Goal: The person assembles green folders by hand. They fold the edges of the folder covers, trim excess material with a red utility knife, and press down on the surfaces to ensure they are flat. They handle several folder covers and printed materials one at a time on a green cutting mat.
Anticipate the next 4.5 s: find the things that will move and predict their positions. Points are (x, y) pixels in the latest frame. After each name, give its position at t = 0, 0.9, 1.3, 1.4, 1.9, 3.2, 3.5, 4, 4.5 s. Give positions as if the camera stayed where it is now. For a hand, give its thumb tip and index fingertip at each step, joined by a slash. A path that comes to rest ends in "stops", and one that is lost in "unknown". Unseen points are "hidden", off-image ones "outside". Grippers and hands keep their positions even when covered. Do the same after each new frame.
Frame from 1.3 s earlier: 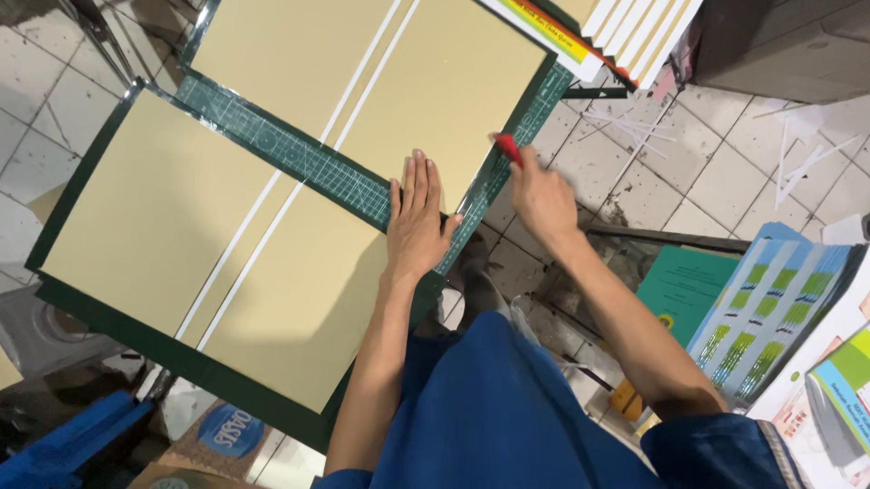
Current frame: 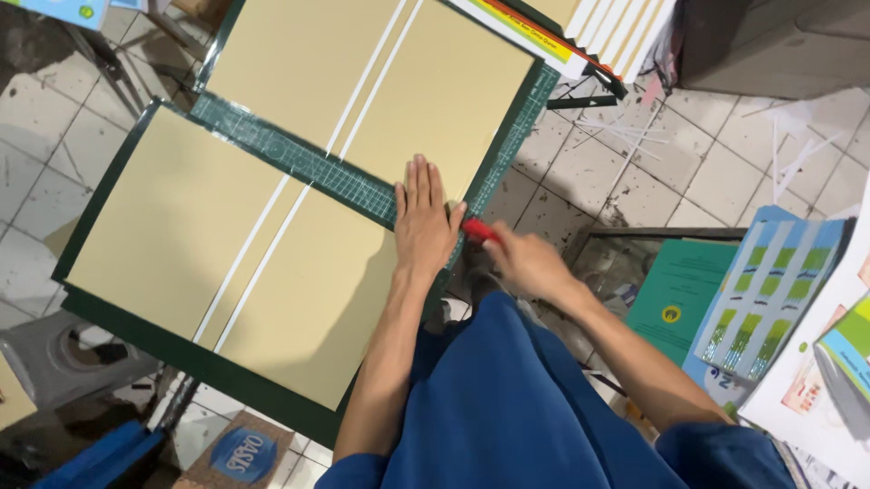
red utility knife: (480, 232) (527, 95) (540, 59) (548, 52) (543, 65) (524, 71) (506, 109) (530, 70) (453, 241)
left hand: (459, 204)/(426, 167) (463, 213)/(422, 176) (463, 212)/(424, 175) (466, 211)/(425, 172) (482, 189)/(420, 156) (479, 178)/(419, 148) (479, 177)/(420, 147) (473, 174)/(416, 148) (432, 167)/(404, 153)
right hand: (490, 242)/(494, 231) (528, 125)/(534, 112) (549, 72)/(558, 62) (549, 71)/(559, 64) (548, 84)/(555, 72) (521, 117)/(522, 86) (527, 122)/(526, 105) (536, 86)/(542, 73) (469, 251)/(472, 235)

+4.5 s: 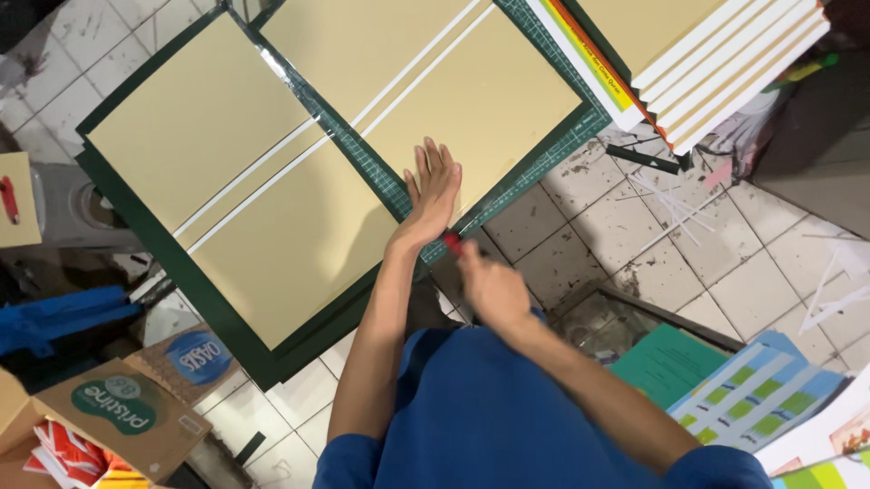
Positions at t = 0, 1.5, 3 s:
red utility knife: (454, 244) (584, 74) outside
green folder cover with tan lining: (421, 68) (445, 87) (323, 197)
left hand: (458, 168)/(439, 143) (358, 122)/(364, 132) (447, 246)/(438, 228)
right hand: (465, 259)/(474, 246) (589, 82)/(593, 87) outside

